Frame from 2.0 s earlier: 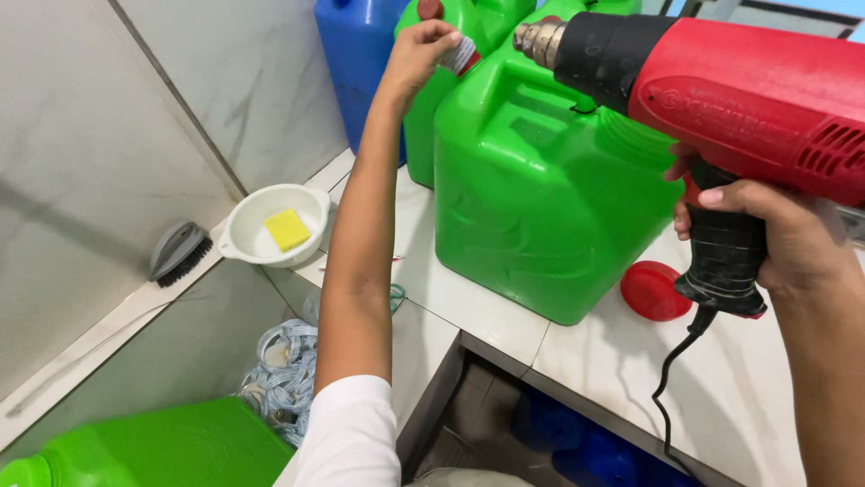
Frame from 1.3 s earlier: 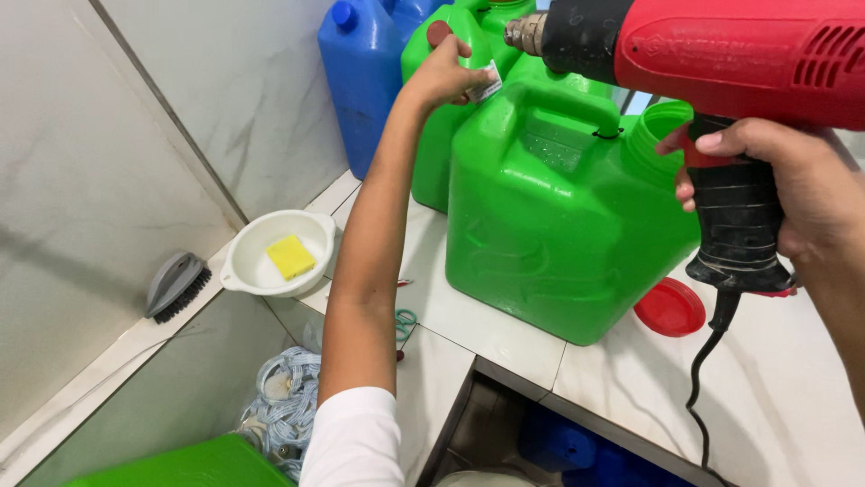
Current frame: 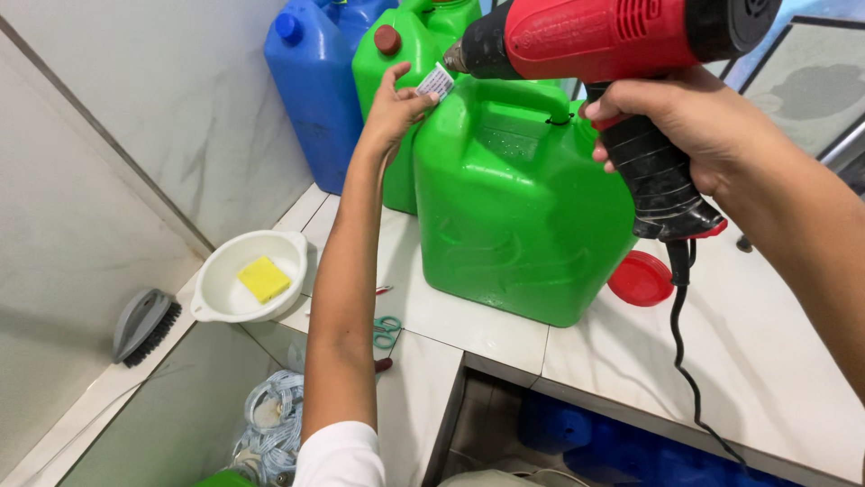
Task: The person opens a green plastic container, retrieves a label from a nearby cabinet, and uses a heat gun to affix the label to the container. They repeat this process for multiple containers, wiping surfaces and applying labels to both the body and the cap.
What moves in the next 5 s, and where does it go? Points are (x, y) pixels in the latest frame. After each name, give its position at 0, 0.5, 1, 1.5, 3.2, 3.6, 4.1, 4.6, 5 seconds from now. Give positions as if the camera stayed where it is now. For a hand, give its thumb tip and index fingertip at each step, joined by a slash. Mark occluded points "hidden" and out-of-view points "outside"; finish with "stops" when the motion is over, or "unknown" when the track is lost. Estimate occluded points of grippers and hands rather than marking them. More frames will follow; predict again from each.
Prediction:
red and black heat gun: (615, 61) (608, 55) (589, 51) (566, 62) hidden hidden hidden hidden hidden
black and blue cloth: hidden hidden hidden hidden outside outside (658, 354) (462, 332) (379, 297)
left hand: (440, 92)/(411, 55) (448, 88)/(403, 43) (412, 108)/(381, 55) (336, 143)/(295, 100) (778, 290)/(800, 276) (716, 324)/(739, 309) (536, 432)/(551, 411) (409, 449)/(406, 418) (377, 377)/(359, 352)
right hand: (601, 109)/(594, 96) (587, 106)/(592, 92) (566, 106)/(567, 86) (552, 97)/(553, 85) outside outside (609, 371)/(610, 339) (428, 347)/(420, 324) (346, 312)/(345, 292)

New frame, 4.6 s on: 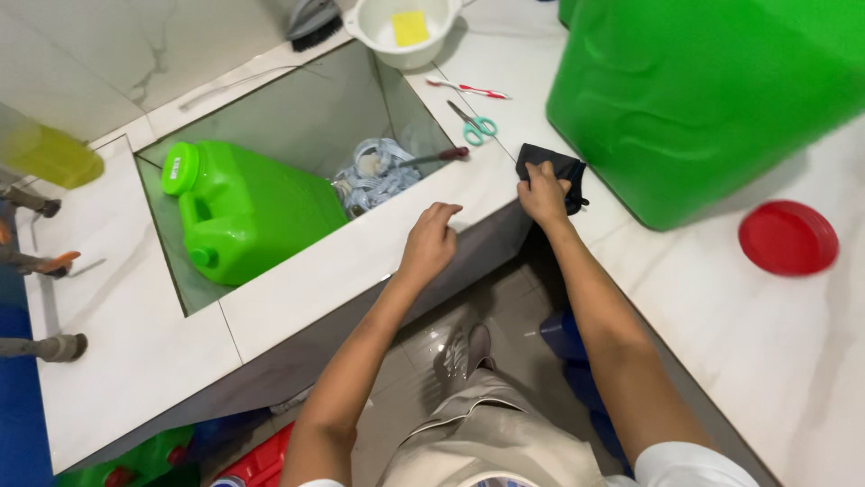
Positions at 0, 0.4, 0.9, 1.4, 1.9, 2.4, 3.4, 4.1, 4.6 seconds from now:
black and blue cloth: (554, 176) (502, 104) (429, 52) (266, 154) (248, 123) (179, 110) (170, 110) (122, 78) (149, 80)
orange tap lever: hidden outside outside (4, 228) outside outside stops
left hand: (447, 229)/(459, 206) (459, 174)/(458, 146) (168, 182)/(152, 171) outside (10, 199)/outside (177, 74)/(166, 63) (153, 53)/(164, 59) (45, 49)/(84, 70) (99, 38)/(173, 53)
right hand: (516, 177)/(523, 154) (467, 107)/(477, 89) (440, 44)/(443, 40) (267, 103)/(254, 94) (229, 81)/(228, 86) (152, 72)/(154, 69) (134, 42)/(138, 53) (149, 69)/(133, 44) (121, 53)/(156, 64)

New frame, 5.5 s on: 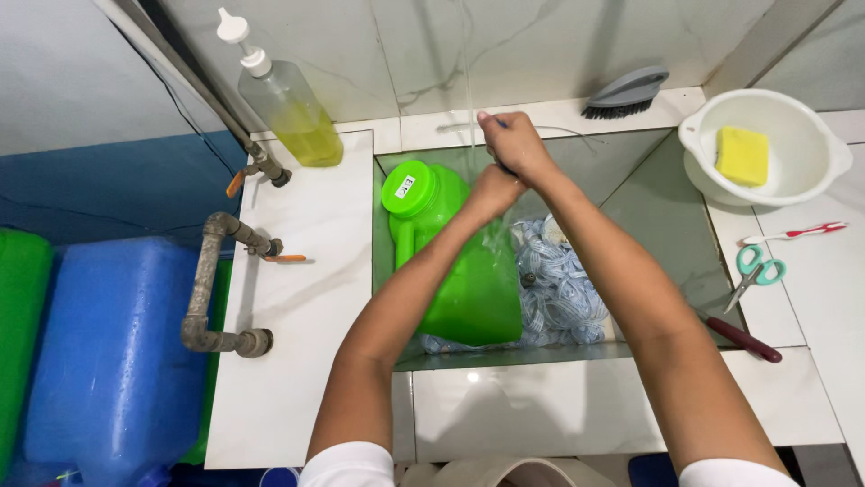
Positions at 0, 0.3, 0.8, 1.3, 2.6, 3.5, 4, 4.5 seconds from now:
black and blue cloth: (503, 162) (502, 194) (585, 249) (619, 259) outside outside outside outside
orange tap lever: (235, 184) (235, 184) (244, 177) (245, 201) hidden hidden hidden hidden
left hand: (538, 174)/(522, 189) (516, 210)/(483, 179) (296, 177)/(245, 174) (611, 232)/(614, 239) outside outside outside (761, 311)/(779, 305)
right hand: (477, 109)/(488, 142) (490, 145)/(492, 162) (584, 223)/(589, 212) (646, 258)/(663, 235) outside outside outside outside

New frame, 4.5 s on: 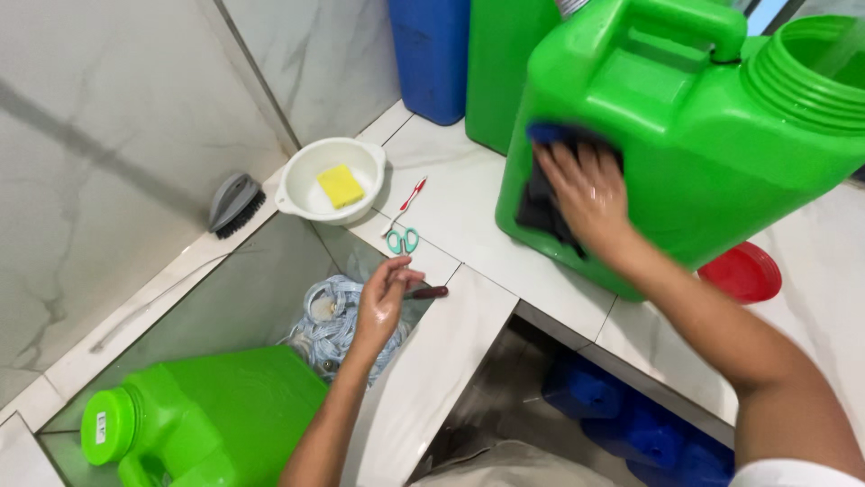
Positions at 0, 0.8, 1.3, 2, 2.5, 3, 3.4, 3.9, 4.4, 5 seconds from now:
black and blue cloth: (565, 183) (610, 226) (601, 262) (647, 265) (787, 245) (699, 201) (687, 219) (674, 239) (649, 211) (480, 103)
left hand: (403, 273)/(411, 260) (418, 271)/(418, 246) (477, 270)/(481, 242) (649, 301)/(648, 257) (752, 303)/(756, 259) (616, 198)/(591, 156) (607, 210)/(584, 167) (611, 208)/(586, 164) (558, 250)/(531, 206) (460, 299)/(443, 260)
right hand: (557, 191)/(542, 153) (592, 241)/(587, 195) (596, 270)/(587, 235) (643, 265)/(717, 241) outside/(797, 222) (689, 221)/(697, 186) (663, 131)/(642, 109) (673, 237)/(673, 219) (600, 247)/(615, 218) (468, 149)/(464, 116)

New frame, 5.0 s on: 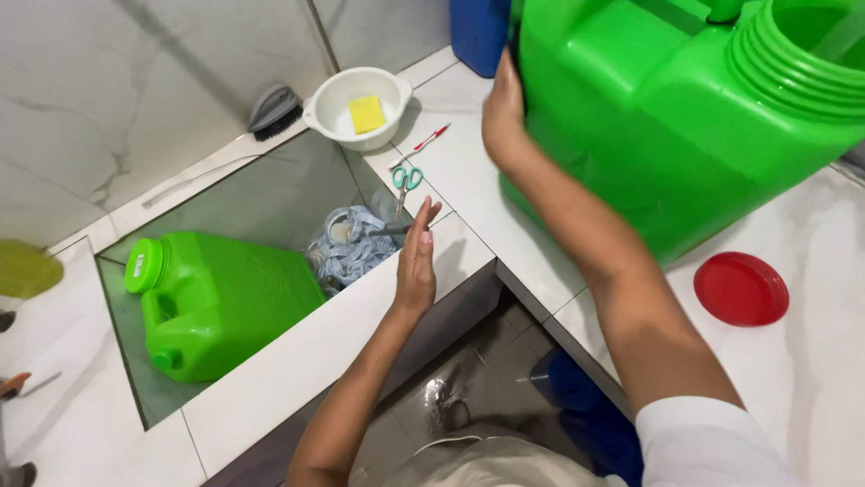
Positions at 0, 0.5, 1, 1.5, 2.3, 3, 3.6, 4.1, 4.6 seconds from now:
black and blue cloth: (515, 54) (572, 280) outside (814, 259) (807, 326) (763, 459) (501, 226) (513, 231) (513, 231)
large red screw lid: (741, 288) (741, 288) (749, 300) (748, 310) (696, 315) (514, 295) (461, 299) (568, 305) (660, 311)
left hand: (425, 233)/(427, 198) (553, 269)/(566, 249) (736, 347)/(739, 267) (731, 345)/(694, 266) (663, 336)/(648, 272) (483, 297)/(493, 275) (432, 315)/(436, 278) (540, 320)/(531, 271) (645, 332)/(611, 278)
right hand: (493, 101)/(497, 66) (555, 315)/(547, 287) outside (755, 252)/(777, 229) (734, 324)/(757, 294) (707, 433)/(743, 412) (477, 232)/(476, 206) (694, 252)/(674, 250) (743, 122)/(700, 113)

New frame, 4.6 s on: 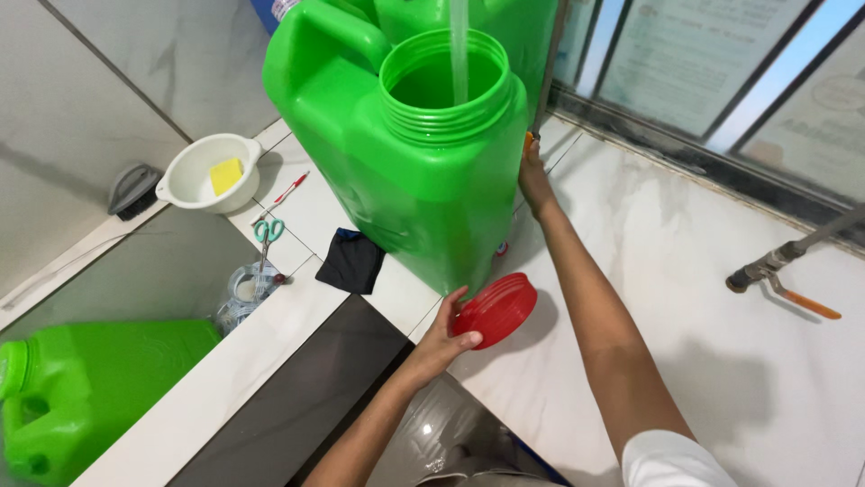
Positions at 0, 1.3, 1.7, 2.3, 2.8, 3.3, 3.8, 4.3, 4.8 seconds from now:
large red screw lid: (495, 311) (731, 367) (632, 290) (506, 303) (536, 327) stops
green container with red caps: (507, 34) (507, 34) (507, 34) (507, 34) (507, 34) outside outside (337, 84) (65, 284)
left hand: (480, 334)/(463, 288) (718, 364)/(723, 366) (590, 284)/(581, 263) (449, 288)/(505, 267) (337, 166)/(349, 161) outside outside unknown
right hand: (529, 132)/(508, 128) outside (655, 307)/(677, 277) (572, 284)/(568, 254) (563, 276)/(552, 267) (543, 248)/(545, 230) (532, 259)/(539, 234) (573, 243)/(578, 219) (585, 307)/(575, 282)

